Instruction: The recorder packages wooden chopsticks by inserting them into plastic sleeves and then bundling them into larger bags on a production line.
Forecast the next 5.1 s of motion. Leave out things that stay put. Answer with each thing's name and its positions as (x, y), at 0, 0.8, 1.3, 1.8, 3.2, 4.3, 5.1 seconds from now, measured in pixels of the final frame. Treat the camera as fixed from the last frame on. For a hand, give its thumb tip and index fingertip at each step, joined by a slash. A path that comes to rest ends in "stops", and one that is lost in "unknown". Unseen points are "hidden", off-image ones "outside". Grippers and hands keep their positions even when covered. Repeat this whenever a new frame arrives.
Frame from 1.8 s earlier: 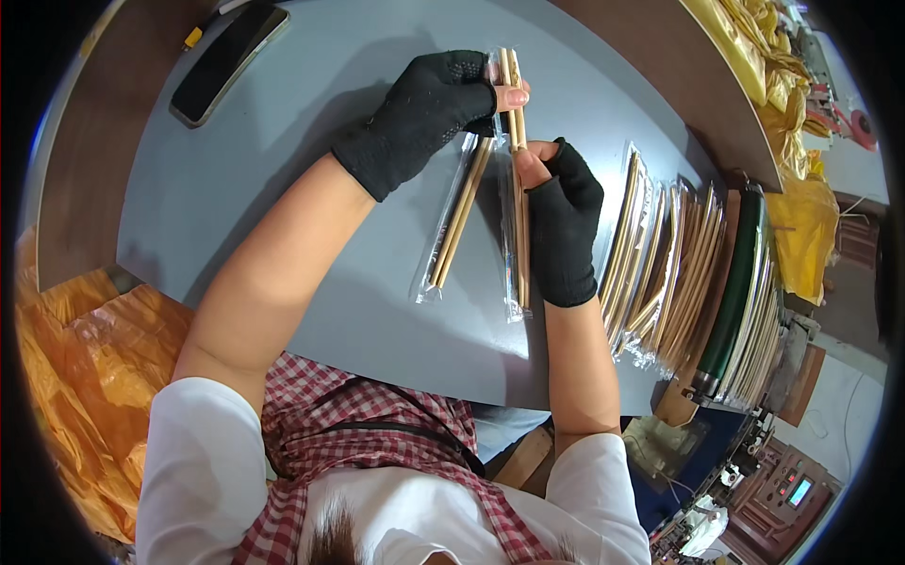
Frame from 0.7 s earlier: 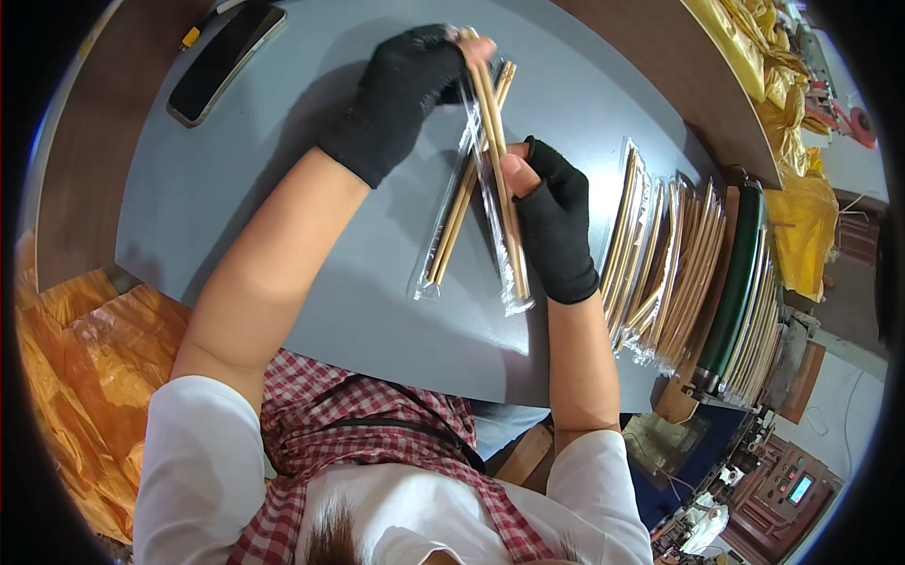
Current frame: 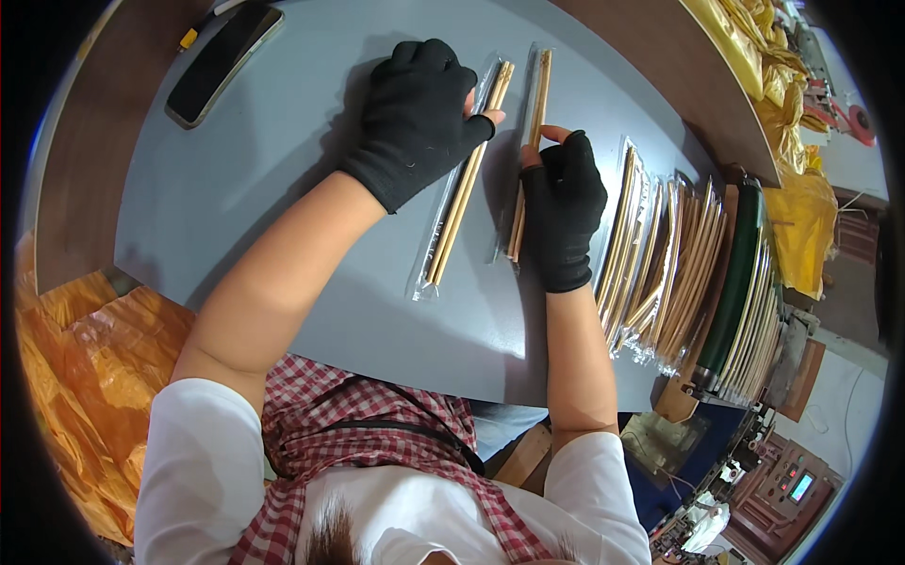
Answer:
wrapped chopstick pair: (532, 148) (498, 170) (484, 172) stops
wrapped chopstick pair: (615, 233) (615, 233) (615, 233) (615, 233) (590, 217) (500, 169) (489, 186)
left hand: (486, 115)/(454, 102) (412, 70)/(394, 72) (429, 85)/(462, 60) (441, 85)/(459, 62) (485, 110)/(491, 88) (513, 102)/(509, 96) (513, 107)/(508, 99)
right hand: (532, 149)/(545, 138) (431, 163)/(447, 154) (433, 144)/(453, 134) (534, 176)/(569, 160) (565, 271)/(580, 251) (503, 174)/(512, 178) (498, 174)/(501, 179)

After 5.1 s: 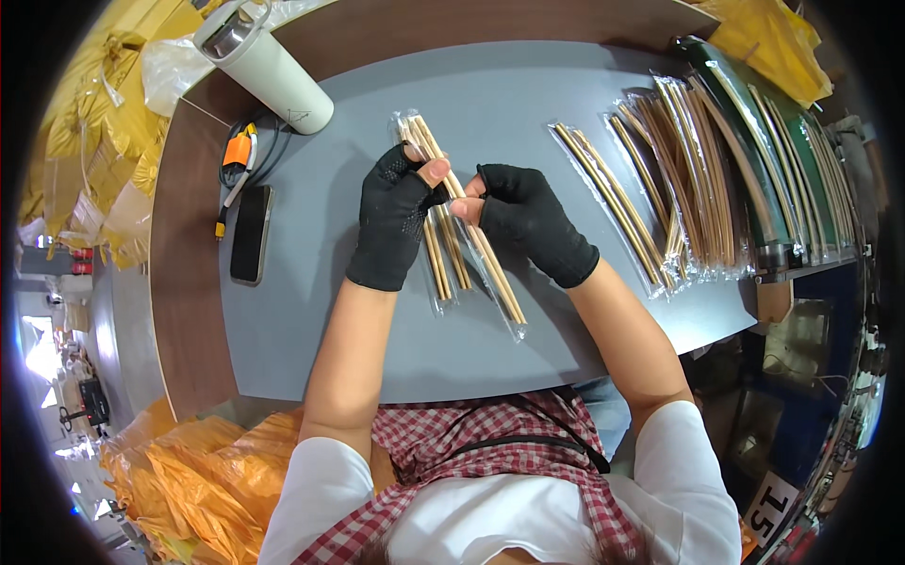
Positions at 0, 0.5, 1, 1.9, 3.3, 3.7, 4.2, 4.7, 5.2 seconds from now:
wrapped chopstick pair: (465, 219) (462, 231) (442, 229) (452, 209) (440, 200) stops
joined plastic chopstick sleeves: hidden hidden hidden hidden (828, 213) (834, 210) (507, 246) (429, 241) (541, 257)
left hand: (436, 159)/(433, 154) (413, 156)/(426, 144) (367, 152)/(384, 145) (436, 168)/(421, 144) (384, 152)/(386, 148) (376, 153)/(379, 148) (512, 208)/(547, 204) (386, 153)/(412, 165) (562, 268)/(587, 265)
right hand: (459, 209)/(469, 209) (463, 209)/(469, 207) (452, 222)/(452, 210) (459, 215)/(461, 201) (829, 224)/(840, 204) (835, 208)/(838, 203) (525, 335)/(526, 318) (497, 374)/(498, 379) (717, 178)/(672, 144)

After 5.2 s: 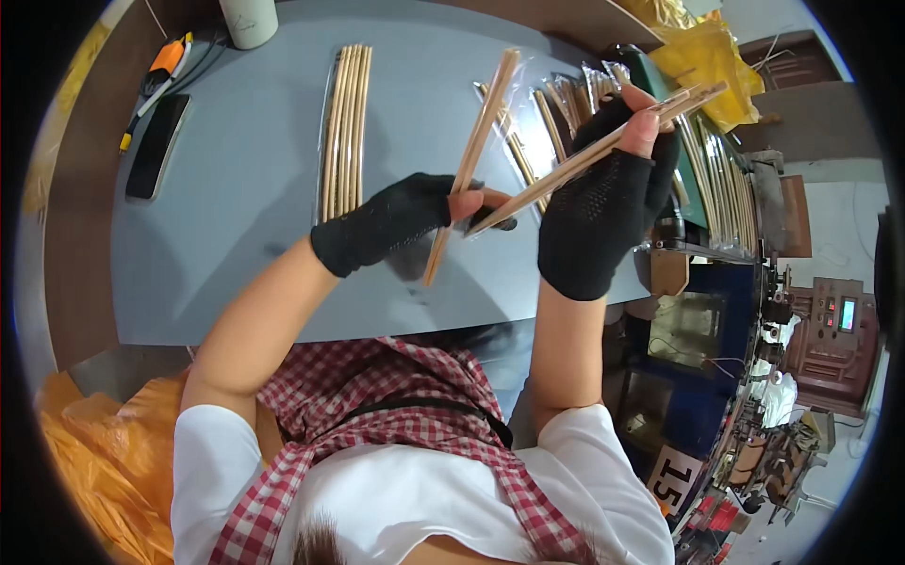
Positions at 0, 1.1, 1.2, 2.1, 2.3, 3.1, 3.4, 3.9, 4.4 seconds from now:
joined plastic chopstick sleeves: (467, 177) (458, 147) (452, 148) (448, 152) (441, 157) (404, 114) (348, 159) (568, 154) (750, 101)
few bare wooden chopsticks: hidden (746, 168) (719, 183) (559, 149) (553, 141) (745, 240) (526, 289) (746, 426) (744, 449)
left hand: (483, 193)/(501, 203) (469, 172)/(468, 205) (461, 166)/(464, 200) (472, 174)/(440, 178) (461, 179)/(436, 182) (415, 142)/(399, 169) (356, 187)/(349, 197) (569, 169)/(564, 197) (751, 101)/(743, 96)
right hand: (648, 120)/(611, 93) (785, 112)/(790, 101) (764, 108)/(769, 94) (547, 56)/(554, 82) (527, 80)/(535, 110) (799, 219)/(773, 221) (531, 288)/(511, 331) (748, 424)/(740, 449) (745, 433)/(746, 442)

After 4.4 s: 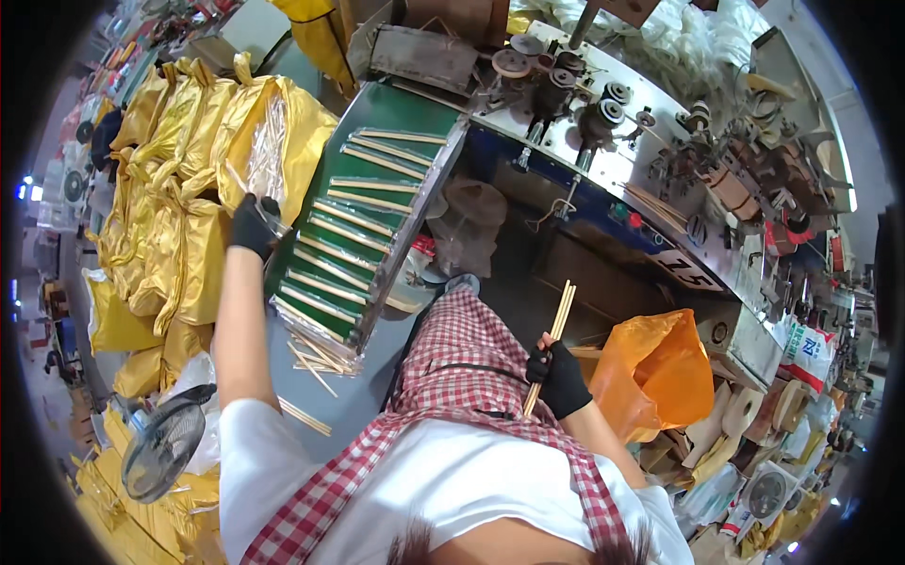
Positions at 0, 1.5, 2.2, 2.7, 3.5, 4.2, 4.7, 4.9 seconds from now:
joined plastic chopstick sleeves: (254, 202) (299, 5) (479, 254) (554, 281) (566, 267) (542, 253) (525, 243) (591, 196)
few bare wooden chopsticks: (550, 346) (622, 241) (636, 214) (638, 249) (659, 255) hidden hidden hidden
bunch of bare wooden chopsticks: (656, 209) (656, 209) (623, 201) (642, 245) (674, 247) hidden hidden hidden
left hand: (253, 212)/(252, 216) outside (477, 271)/(471, 260) (552, 274)/(548, 274) (560, 235)/(553, 239) (515, 205)/(503, 188) (509, 231)/(489, 220) (591, 191)/(563, 159)
right hand: (543, 330)/(540, 345) (625, 252)/(627, 244) (628, 211)/(625, 200) (631, 242)/(629, 239) (655, 254)/(647, 250) (807, 123)/(806, 111) (807, 83)/(804, 68) (668, 242)/(642, 219)

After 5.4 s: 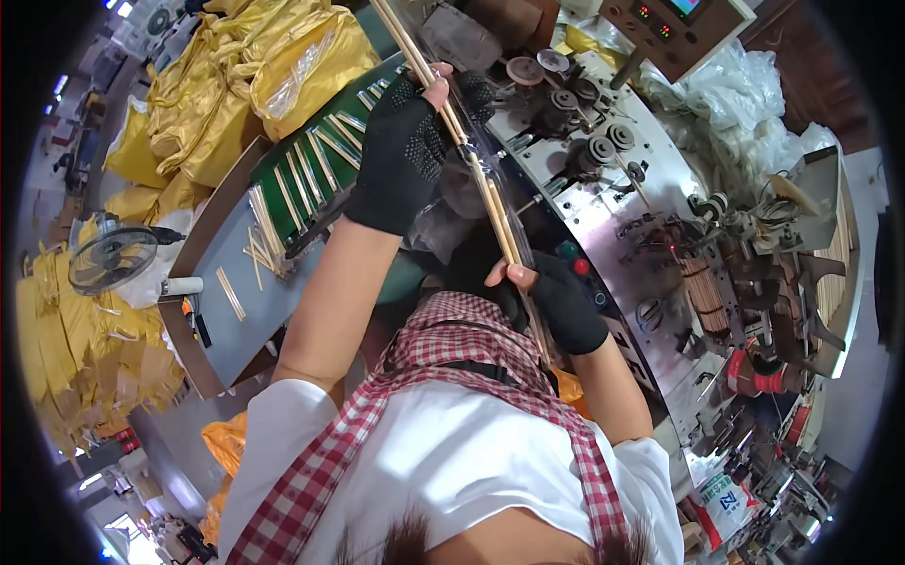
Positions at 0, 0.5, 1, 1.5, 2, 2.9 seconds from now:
joined plastic chopstick sleeves: (464, 145) (424, 121) (512, 217) (503, 224) (516, 229) (524, 216)
left hand: (436, 86)/(447, 71) (412, 82)/(428, 85) (517, 248)/(511, 245) (507, 254)/(508, 257) (503, 262)/(501, 256) (482, 250)/(477, 245)
right hand: (513, 266)/(493, 286) (418, 264)/(422, 273) (578, 143)/(555, 143) (569, 175)/(554, 172) (571, 164)/(578, 161) (579, 152)/(563, 164)

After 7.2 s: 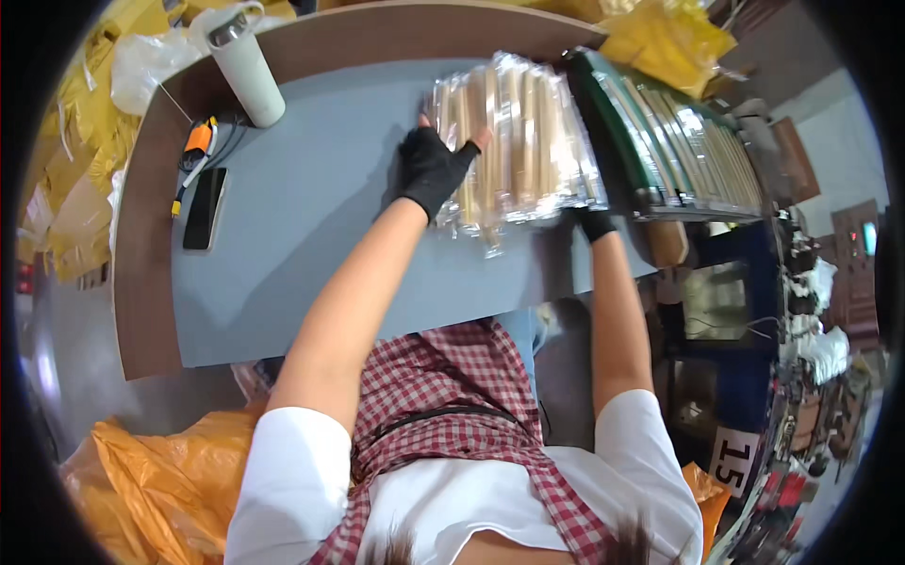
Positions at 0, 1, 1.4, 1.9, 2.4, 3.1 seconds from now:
large bundle of wrapped chopsticks: (512, 145) (351, 258) (397, 259) (380, 105) (382, 311) (141, 548)
left hand: (489, 140)/(420, 117) (322, 225)/(317, 201) (381, 244)/(377, 215) (380, 69)/(366, 82) (351, 316)/(348, 294) unknown
right hand: (550, 180)/(551, 172) (366, 241)/(364, 201) (425, 248)/(404, 247) (386, 74)/(382, 82) (408, 277)/(378, 276) unknown

